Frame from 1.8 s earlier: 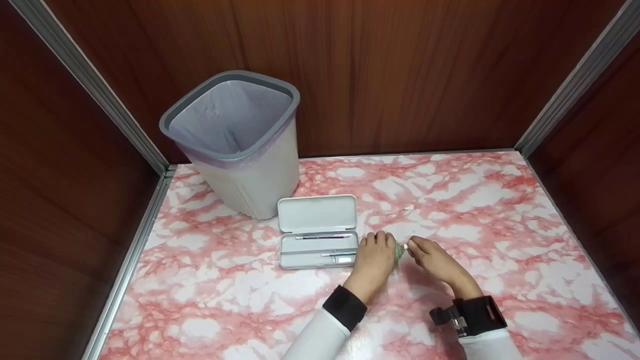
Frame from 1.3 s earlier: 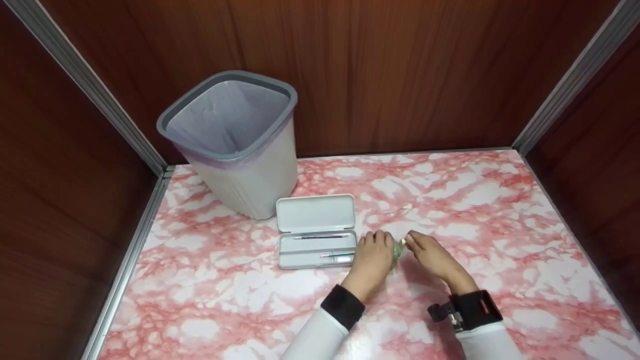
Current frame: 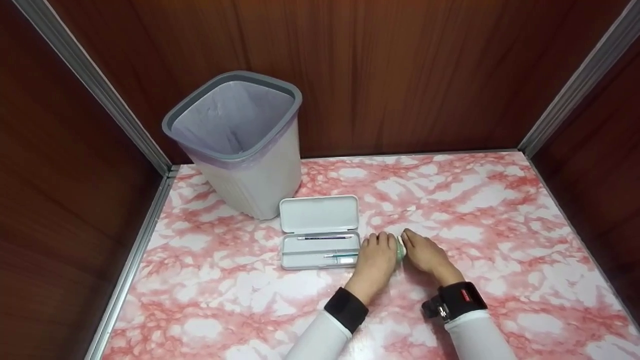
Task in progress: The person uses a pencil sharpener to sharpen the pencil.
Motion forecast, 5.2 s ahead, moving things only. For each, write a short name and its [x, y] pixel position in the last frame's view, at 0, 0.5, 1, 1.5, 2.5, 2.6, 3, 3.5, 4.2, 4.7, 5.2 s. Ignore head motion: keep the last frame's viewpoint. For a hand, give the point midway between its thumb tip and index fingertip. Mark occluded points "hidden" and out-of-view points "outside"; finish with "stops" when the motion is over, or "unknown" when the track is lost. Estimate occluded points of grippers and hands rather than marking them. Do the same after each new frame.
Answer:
right hand: [406, 232] [406, 249] [411, 261] [415, 261] [416, 242] [416, 242] [414, 237] [409, 226] [407, 251] [411, 260] [415, 263]

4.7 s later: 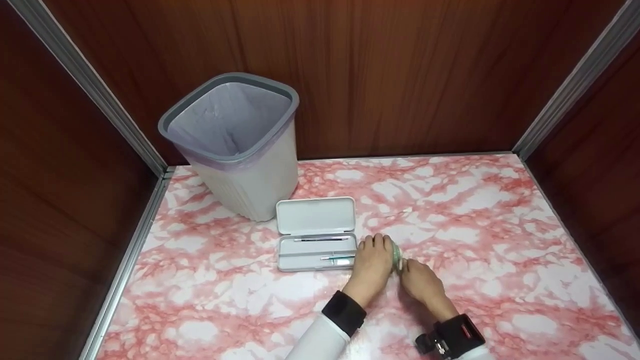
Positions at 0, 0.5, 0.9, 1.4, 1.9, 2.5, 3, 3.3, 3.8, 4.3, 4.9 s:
right hand: [407, 262] [412, 264] [411, 257] [409, 236] [409, 235] [401, 237] [402, 248] [405, 255] [406, 260] [412, 263] [413, 247]

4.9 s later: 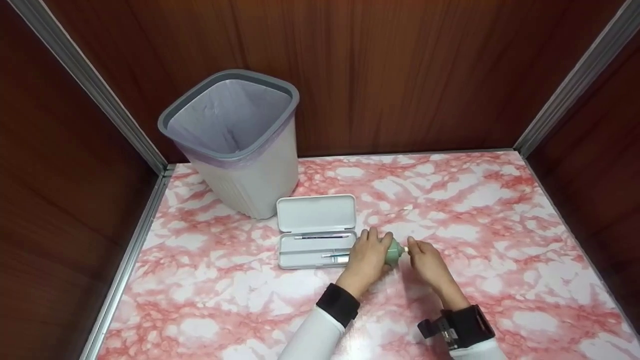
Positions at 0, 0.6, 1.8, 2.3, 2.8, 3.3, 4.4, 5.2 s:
right hand: [414, 245] [410, 230] [401, 238] [404, 247] [409, 261] [415, 257] [412, 234] [404, 228]

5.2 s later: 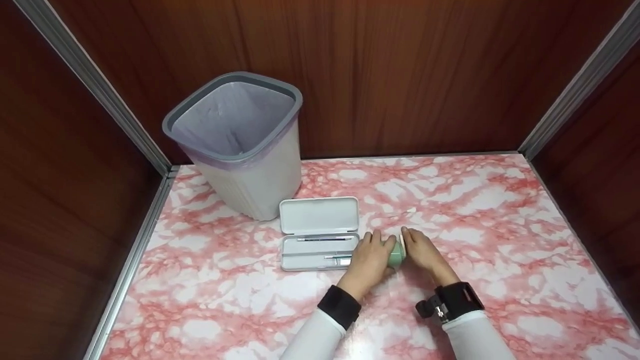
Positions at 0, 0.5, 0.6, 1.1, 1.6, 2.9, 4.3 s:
left hand: [398, 251] [397, 251] [396, 251] [397, 251] [397, 252] [377, 243] [370, 252]
right hand: [407, 231] [404, 238] [405, 241] [410, 255] [411, 249] [387, 233] [373, 249]

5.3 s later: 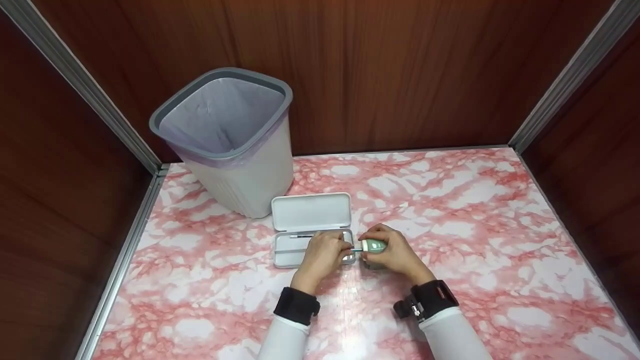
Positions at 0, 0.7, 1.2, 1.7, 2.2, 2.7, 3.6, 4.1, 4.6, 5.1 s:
teal pencil: [340, 250] [311, 248] [302, 231] [313, 241] stops
dark purple pencil: [314, 235] [314, 235] [314, 235] [314, 235] [318, 234] [317, 240] [325, 250] [335, 252] [343, 250] [343, 250]
left hand: [356, 247] [322, 244] [304, 232] [321, 239] [318, 232] [317, 237] [325, 249] [337, 251] [344, 249] [347, 249]

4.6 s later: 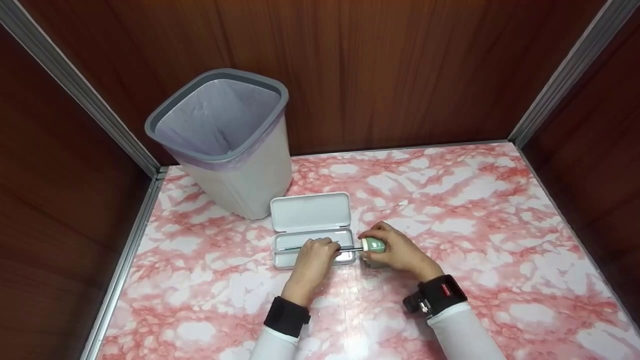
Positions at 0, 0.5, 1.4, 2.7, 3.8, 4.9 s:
left hand: [344, 249] [347, 249] [347, 249] [353, 249] [354, 247] [381, 246]
right hand: [366, 244] [368, 244] [367, 246] [365, 244] [366, 244] [406, 232]

